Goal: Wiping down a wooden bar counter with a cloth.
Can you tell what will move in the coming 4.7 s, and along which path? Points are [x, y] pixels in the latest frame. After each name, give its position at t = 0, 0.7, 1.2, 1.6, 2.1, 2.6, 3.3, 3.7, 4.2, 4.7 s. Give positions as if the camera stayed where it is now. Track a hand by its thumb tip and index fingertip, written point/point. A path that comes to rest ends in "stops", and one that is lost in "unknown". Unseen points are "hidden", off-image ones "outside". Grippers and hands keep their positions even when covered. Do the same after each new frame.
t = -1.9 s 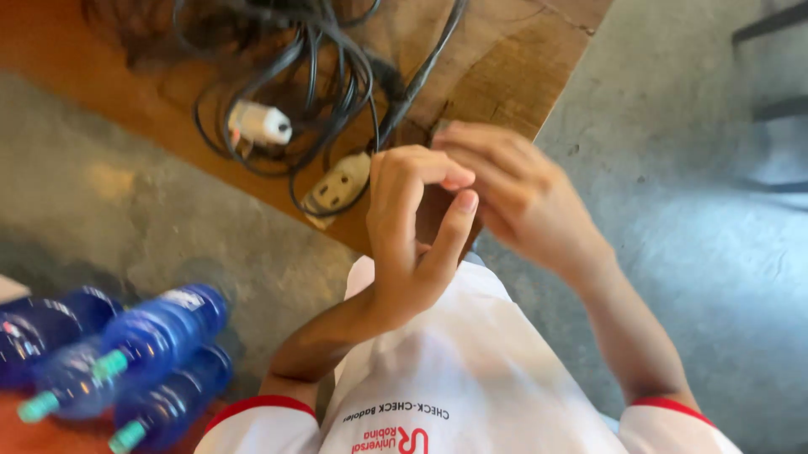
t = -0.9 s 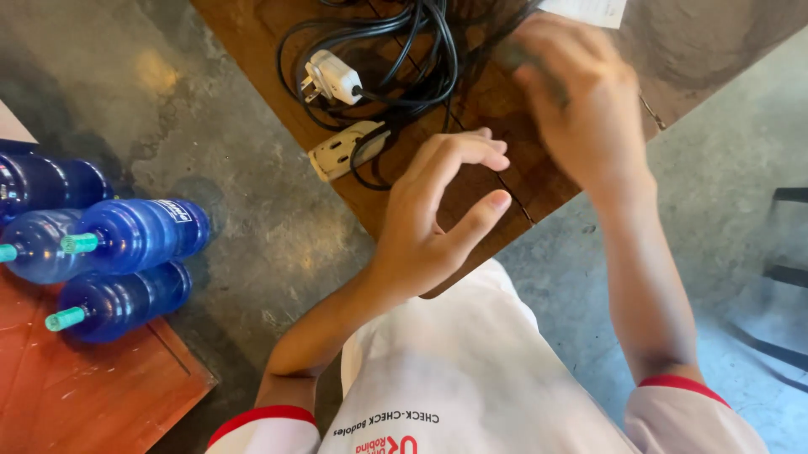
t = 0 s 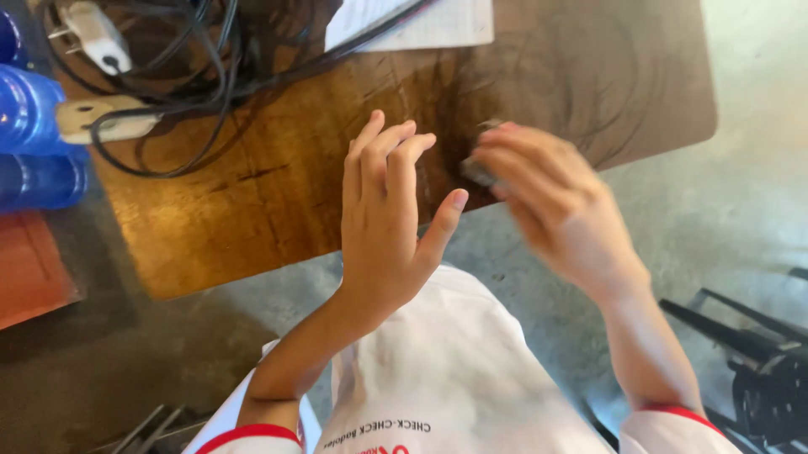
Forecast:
small grey-green cloth: [484, 164] outside outside [602, 29] outside [468, 27] outside outside outside outside
left hand: [463, 192]/[427, 141] [549, 124]/[509, 71] [600, 64]/[540, 30] [628, 29]/[569, 10] [599, 38]/[560, 40] [575, 46]/[553, 55] outside/[563, 9] outside outside outside
right hand: [500, 188]/[483, 155] [576, 16]/outside outside [653, 55]/[628, 48] [584, 48]/[538, 29] [527, 54]/[485, 35] [575, 12]/[523, 4] outside outside outside

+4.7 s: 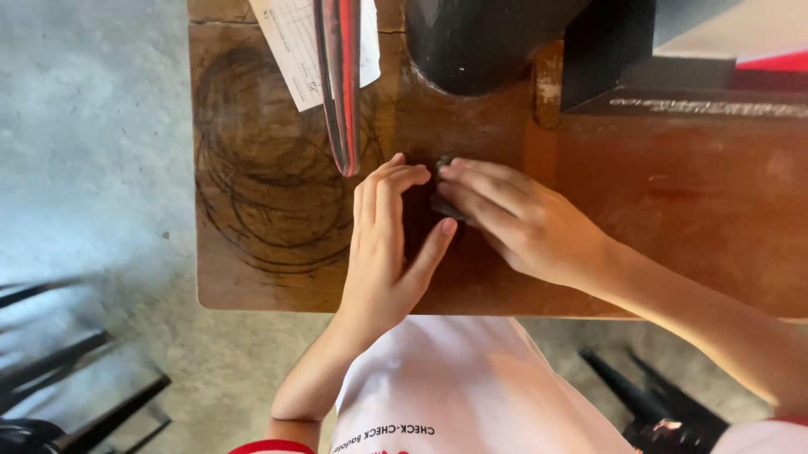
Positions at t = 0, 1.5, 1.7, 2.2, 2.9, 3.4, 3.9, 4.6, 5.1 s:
small grey-green cloth: [446, 199] [666, 204] [588, 219] [622, 159] [672, 216] [806, 218] outside [728, 277] [780, 264]
left hand: [449, 223]/[422, 172] [546, 266]/[531, 232] [609, 250]/[593, 210] [662, 221]/[632, 172] [753, 227]/[720, 174] outside [807, 255]/outside [705, 279]/[710, 262] [802, 288]/[791, 259]
right hand: [474, 213]/[446, 185] [664, 216]/[671, 185] [611, 274]/[594, 237] [630, 179]/[625, 148] [698, 229]/[691, 201] outside outside [719, 322]/[733, 293] [754, 310]/[775, 292]

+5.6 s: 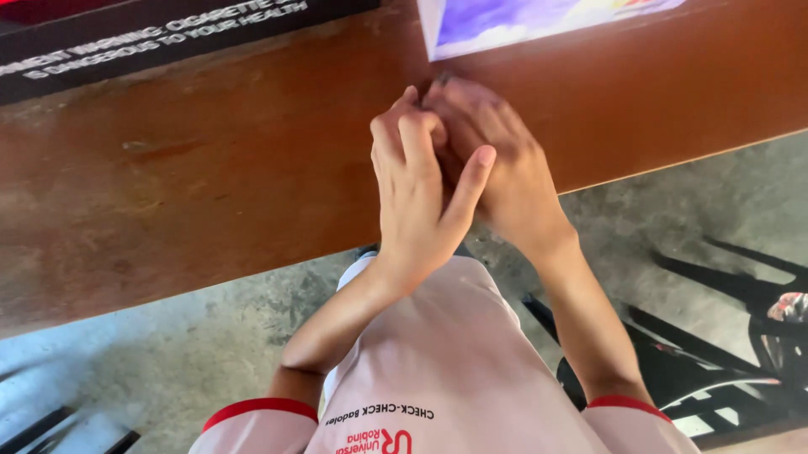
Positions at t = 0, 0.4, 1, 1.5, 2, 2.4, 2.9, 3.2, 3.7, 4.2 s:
small grey-green cloth: [443, 86] [555, 64] [630, 35] [739, 42] outside outside [800, 30] outside outside outside
left hand: [488, 151]/[443, 121] [568, 120]/[545, 88] [575, 118]/[557, 85] [595, 111]/[573, 84] outside/[800, 33] outside outside outside outside outside
right hand: [451, 145]/[439, 100] [558, 104]/[555, 53] [632, 68]/[647, 27] [738, 61]/[758, 16] outside outside outside/[801, 12] outside outside outside

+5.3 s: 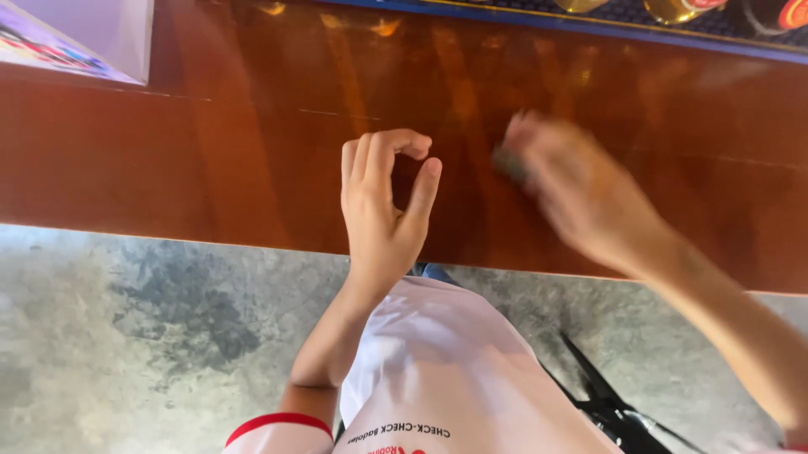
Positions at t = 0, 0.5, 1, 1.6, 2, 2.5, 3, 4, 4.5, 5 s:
small grey-green cloth: [513, 164] [501, 204] [544, 193] [598, 206] [562, 81] [606, 63] [737, 90] [803, 189] [796, 180] outside
left hand: [432, 162]/[420, 145] [494, 182]/[481, 156] [551, 200]/[546, 166] [606, 180]/[597, 154] [557, 150]/[548, 131] [572, 168]/[567, 148] [631, 170]/[630, 150] [804, 202]/[804, 159] outside outside
right hand: [536, 186]/[506, 151] [512, 244]/[505, 213] [542, 240]/[544, 211] [621, 222]/[607, 189] [580, 100]/[566, 56] [618, 92]/[615, 40] [738, 116]/[735, 76] outside outside outside

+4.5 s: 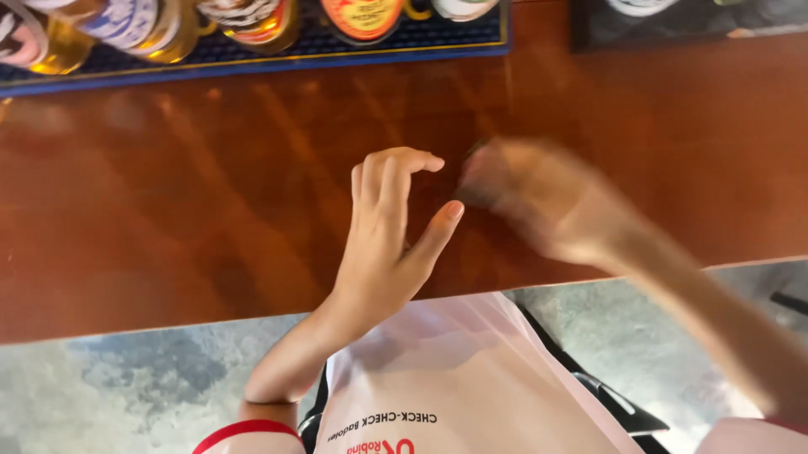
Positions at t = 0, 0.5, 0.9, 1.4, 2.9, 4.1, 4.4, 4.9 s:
small grey-green cloth: [475, 184] [552, 162] [560, 174] [609, 162] [533, 21] [560, 298] [633, 181] [605, 189]
left hand: [454, 206]/[436, 162] [543, 201]/[529, 163] [569, 196]/[546, 160] [564, 192]/[561, 142] [572, 156]/[574, 2] [593, 228]/[556, 160] [597, 236]/[558, 170] [567, 229]/[543, 167]
right hand: [507, 193]/[483, 165] [580, 175]/[553, 150] [574, 222]/[564, 182] [586, 185]/[626, 145] [572, 116]/[553, 69] [535, 281]/[544, 238] [633, 208]/[640, 170] [624, 211]/[628, 174]

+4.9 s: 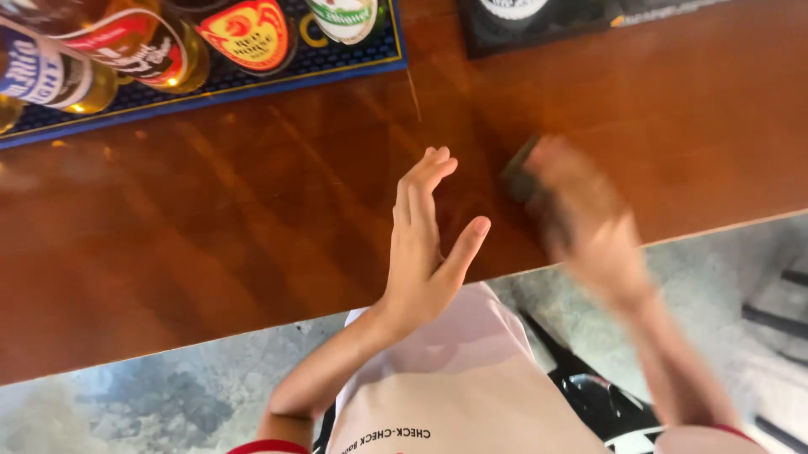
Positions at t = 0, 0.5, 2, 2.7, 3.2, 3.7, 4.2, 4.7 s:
small grey-green cloth: [525, 179] [565, 108] [666, 123] outside outside outside outside outside
left hand: [482, 219]/[450, 163] [530, 187]/[494, 133] [711, 130]/[665, 103] outside outside outside outside outside
right hand: [549, 198]/[539, 162] [579, 141]/[569, 96] [703, 150]/[692, 127] outside outside outside [795, 182]/outside outside

